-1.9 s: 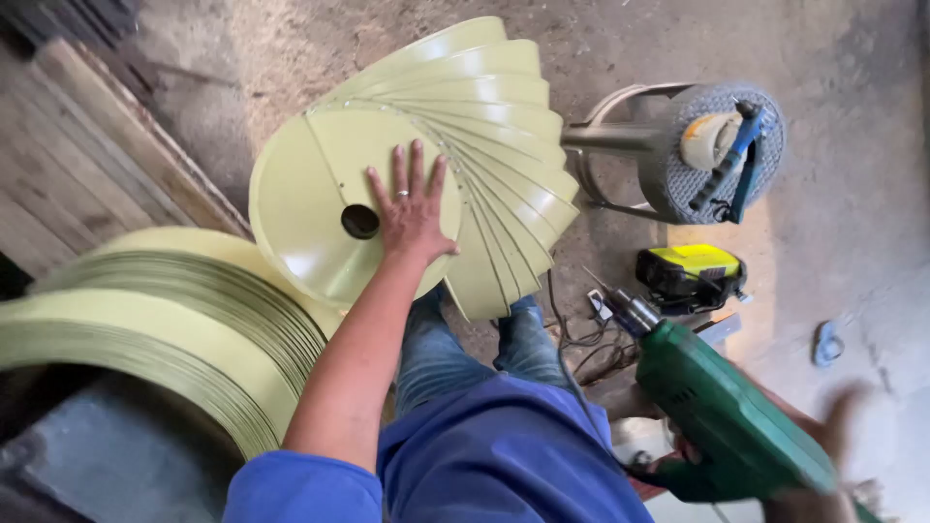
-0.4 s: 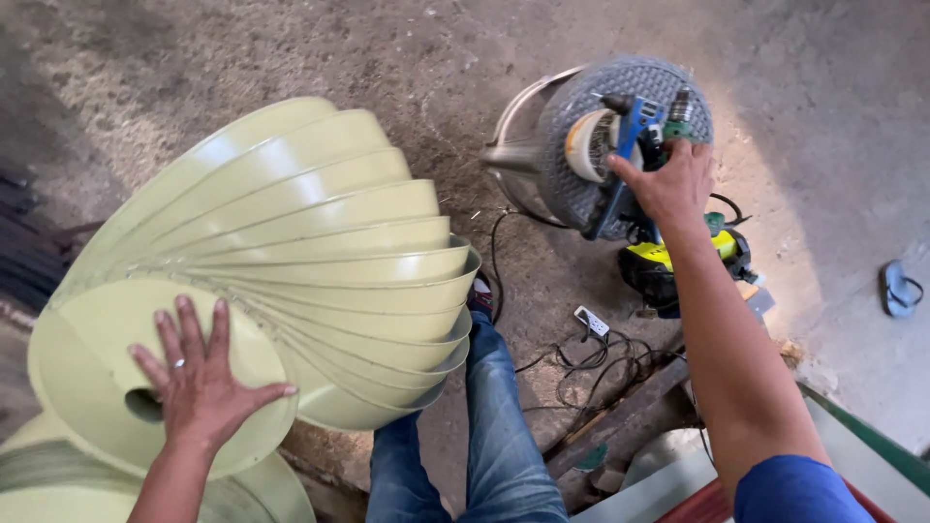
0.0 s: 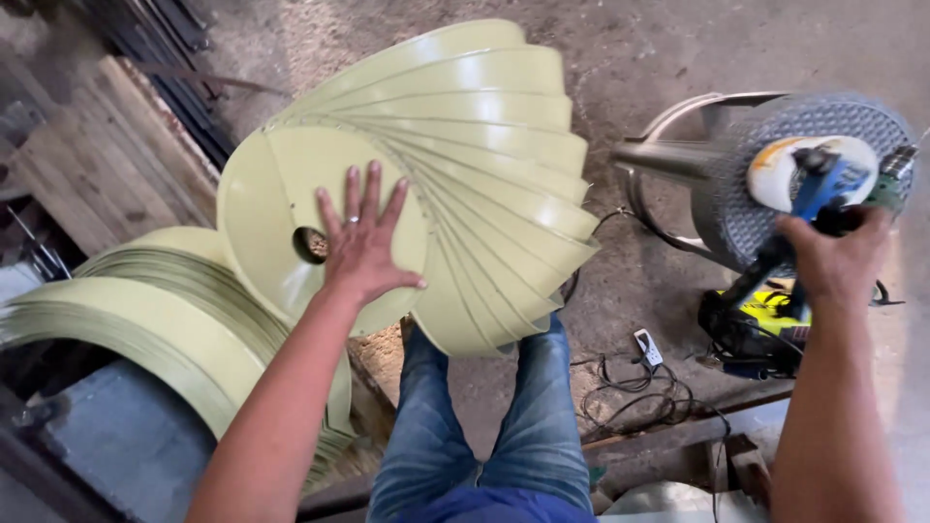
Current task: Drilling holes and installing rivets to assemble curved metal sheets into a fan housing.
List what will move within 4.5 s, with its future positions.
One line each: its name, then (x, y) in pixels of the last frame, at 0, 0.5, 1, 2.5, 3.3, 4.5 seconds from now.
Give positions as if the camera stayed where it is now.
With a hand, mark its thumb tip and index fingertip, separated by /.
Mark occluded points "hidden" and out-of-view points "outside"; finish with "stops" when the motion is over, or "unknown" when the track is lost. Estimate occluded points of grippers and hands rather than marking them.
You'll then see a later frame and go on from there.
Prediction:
blue hand rivet gun: (806, 211) (396, 279) (311, 278) (348, 331) (314, 336) (350, 331)
pale green bladed fan housing: (407, 189) (362, 197) (341, 200) (340, 209) stops
left hand: (424, 289)/(401, 178) (404, 286)/(386, 173) (398, 281)/(381, 175) (396, 242)/(390, 184) stops
right hand: (776, 225)/(832, 208) (465, 274)/(493, 221) (455, 274)/(475, 224) (427, 342)/(456, 309) (429, 339)/(463, 287) (433, 341)/(457, 294)

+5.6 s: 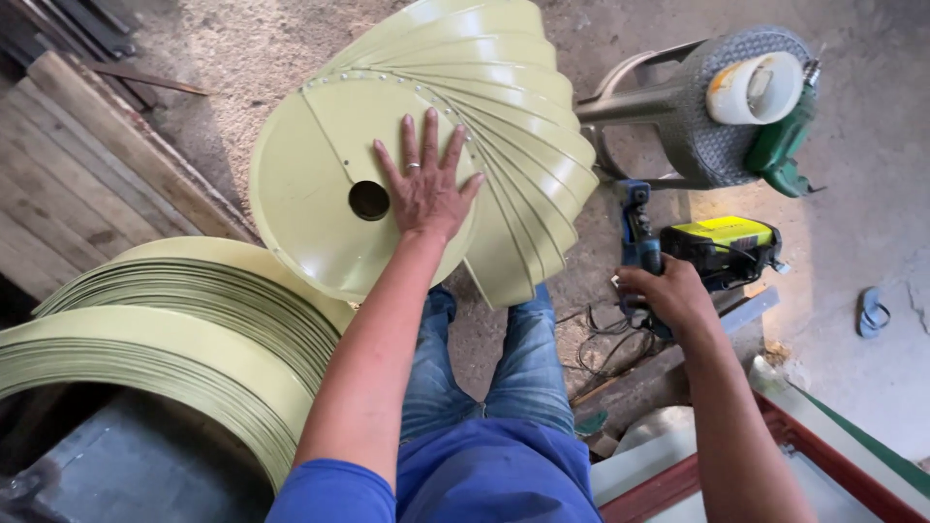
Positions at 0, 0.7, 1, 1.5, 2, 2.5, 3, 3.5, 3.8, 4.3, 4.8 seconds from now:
blue hand rivet gun: (639, 247) (577, 199) (529, 164) (546, 163) (545, 152) (520, 162) (509, 162) (504, 159) (498, 152) (528, 161) (517, 185)
pale green bladed fan housing: (424, 154) (440, 147) (465, 136) (492, 124) (491, 118) (458, 129) (434, 137) (430, 137) (436, 138) (434, 137) (444, 135)
small metal rivet: hidden hidden hidden hidden hidden (543, 86) (528, 89) (520, 83) (508, 98) (488, 123) (470, 146)
left hand: (483, 177)/(461, 125) (504, 191)/(470, 190) (509, 203)/(481, 190) (516, 214)/(483, 198) (516, 202)/(484, 196) (500, 201)/(478, 189) (499, 201)/(484, 188) (498, 197)/(483, 184) (496, 194)/(479, 181) (484, 155)/(478, 159) (467, 137)/(476, 131)
right hand: (624, 270)/(633, 276) (573, 251)/(553, 211) (512, 220)/(496, 201) (785, 86)/(787, 78) (782, 63)/(785, 59) (553, 68)/(556, 72) (530, 71)/(540, 75) (530, 92)/(540, 81) (509, 176)/(518, 159) (513, 163)/(536, 163) (505, 192)/(546, 174)

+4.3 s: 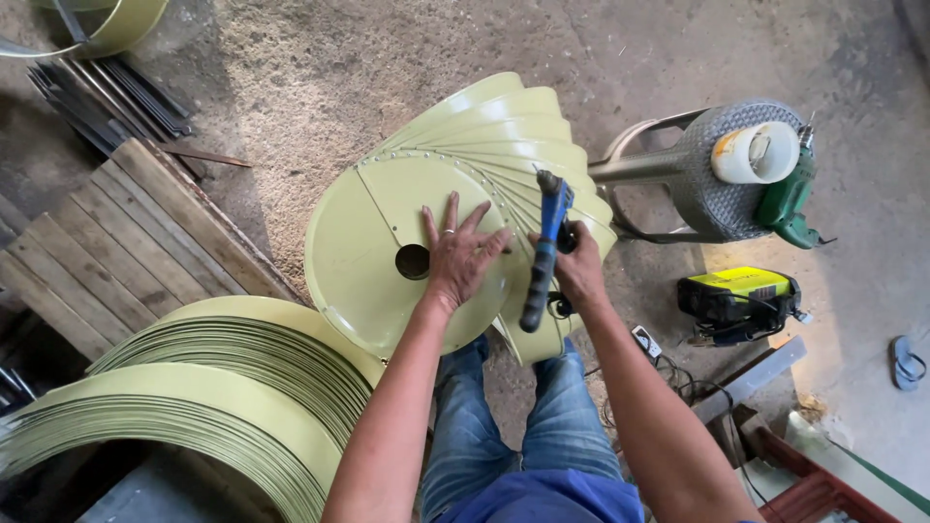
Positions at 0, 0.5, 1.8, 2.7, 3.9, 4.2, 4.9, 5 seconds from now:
blue hand rivet gun: (549, 235) (539, 257) (761, 146) (769, 134) stops
pale green bladed fan housing: (459, 218) (468, 215) (485, 219) (457, 223) (460, 219) (440, 221) stops
small metal rivet: (508, 201) (492, 222) hidden hidden hidden hidden hidden hidden
left hand: (509, 235)/(500, 234) (492, 220)/(496, 208) (500, 245)/(484, 211) (486, 232)/(480, 217) (338, 311)/(341, 317) (328, 314)/(348, 326) (333, 318)/(355, 333) (333, 319)/(342, 339)
right hand: (534, 236)/(555, 233) (528, 264)/(565, 244) (760, 152)/(811, 143) (562, 259)/(583, 239) (534, 179)/(560, 170) (519, 168)/(540, 149) (490, 310)/(532, 236) (486, 308)/(525, 236)

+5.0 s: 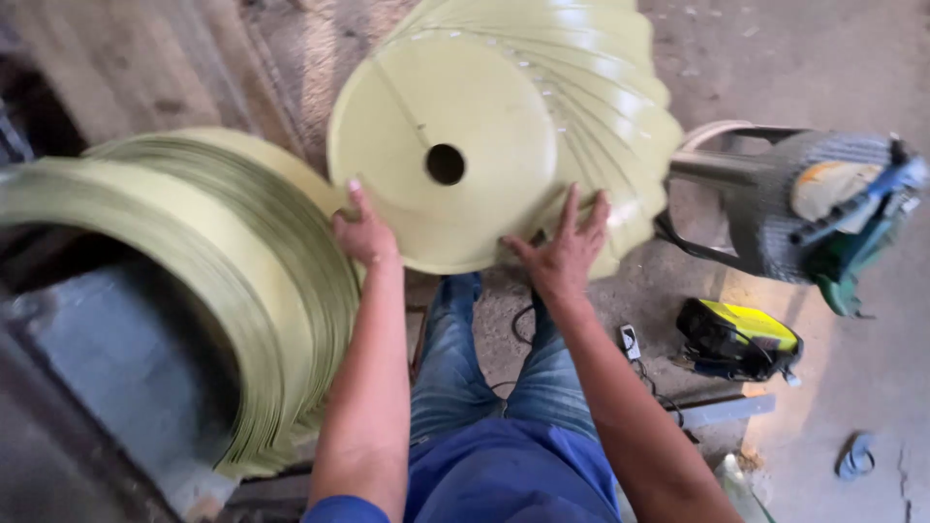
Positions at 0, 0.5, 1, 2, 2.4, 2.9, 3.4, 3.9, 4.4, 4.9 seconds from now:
pale green bladed fan housing: (501, 128) (497, 121) (490, 135) (508, 141) (508, 141) (512, 146) (516, 151) (518, 155) (515, 151) (523, 147)
curved pale green metal blade: hidden (208, 236) (228, 232) (562, 155) (563, 175) (678, 252) (616, 297) (581, 284) (558, 283) (559, 267)
left hand: (348, 186)/(347, 213) (314, 288)/(263, 290) (288, 289)/(273, 297) (523, 332)/(514, 331) (499, 264)/(498, 238) (510, 284)/(521, 215) (520, 265)/(518, 206) (518, 269)/(518, 209) (519, 267)/(519, 210) (528, 261)/(518, 203)
right hand: (503, 242)/(578, 182) (511, 236)/(571, 177) (511, 236)/(550, 169) (572, 185)/(566, 183) (583, 187)/(573, 192) (684, 293)/(651, 273) (629, 305)/(616, 298) (590, 288)/(598, 288) (565, 276)/(582, 266) (561, 247)/(579, 235)

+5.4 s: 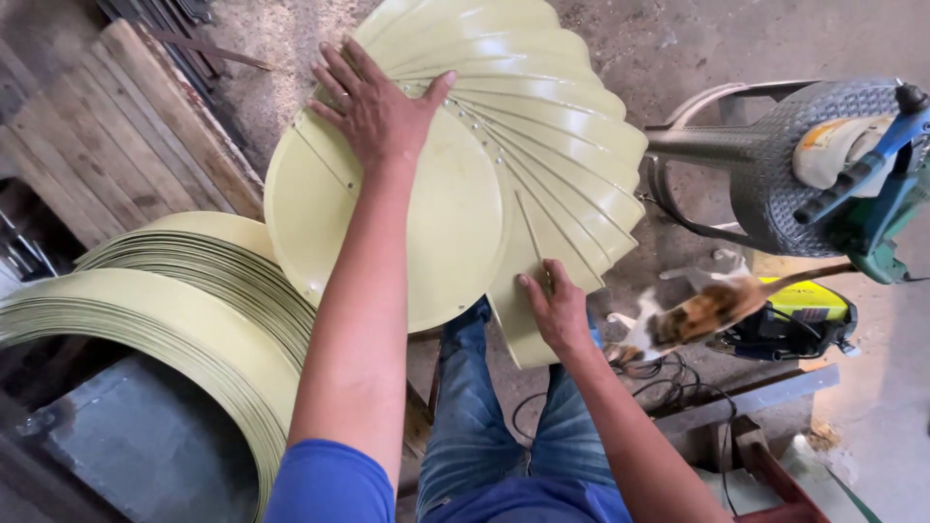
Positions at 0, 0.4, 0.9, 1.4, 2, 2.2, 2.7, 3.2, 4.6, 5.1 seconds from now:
pale green bladed fan housing: (453, 167) (457, 168) (457, 167) (453, 175) (455, 192) (460, 190) (458, 185) (453, 192) (447, 189) (433, 191)
curved pale green metal blade: (526, 283) (521, 272) (518, 270) (517, 272) (514, 290) (513, 290) (511, 285) (522, 292) (517, 283) (507, 285)
left hand: (451, 80)/(345, 33) (458, 87)/(345, 34) (460, 89)/(350, 37) (456, 94)/(367, 45) (509, 256)/(473, 179) (508, 252)/(478, 181) (506, 252)/(477, 183) (504, 251)/(476, 185) (491, 303)/(470, 219) (454, 270)/(449, 225)
right hand: (522, 278)/(542, 262) (523, 264)/(535, 261) (521, 256)/(528, 258) (517, 258)/(532, 262) (516, 258)/(531, 259) (517, 259)/(531, 262) (518, 261)/(532, 263) (522, 260)/(536, 257) (516, 257)/(532, 216) (508, 259)/(524, 216)

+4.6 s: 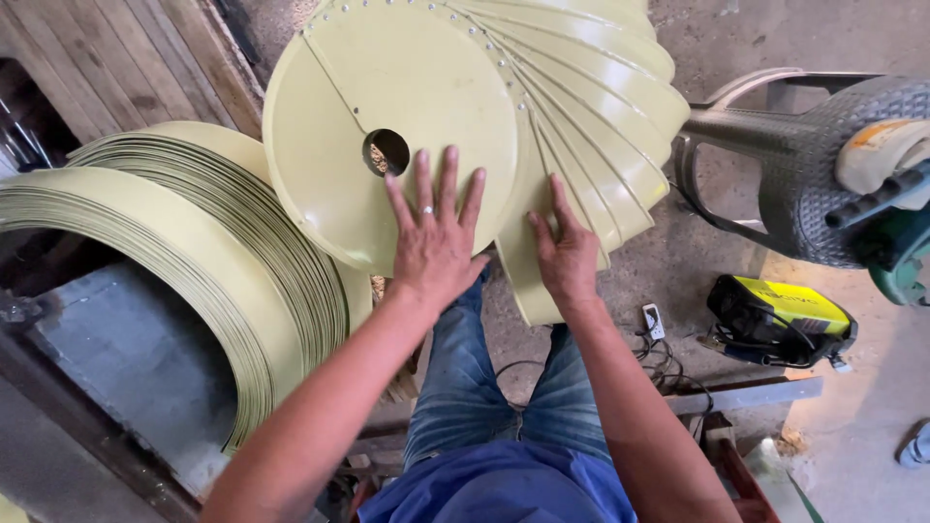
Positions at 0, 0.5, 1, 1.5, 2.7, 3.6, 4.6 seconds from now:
left hand: (499, 262)/(489, 166) (464, 221)/(465, 169) (470, 221)/(466, 170) (466, 221)/(464, 172) (462, 222)/(466, 170) (529, 187)/(478, 84) (538, 192)/(481, 90)
right hand: (532, 216)/(558, 173) (523, 217)/(549, 171) (534, 233)/(556, 190) (529, 219)/(550, 175) (527, 215)/(549, 169) (527, 219)/(550, 175) (560, 267)/(580, 244)

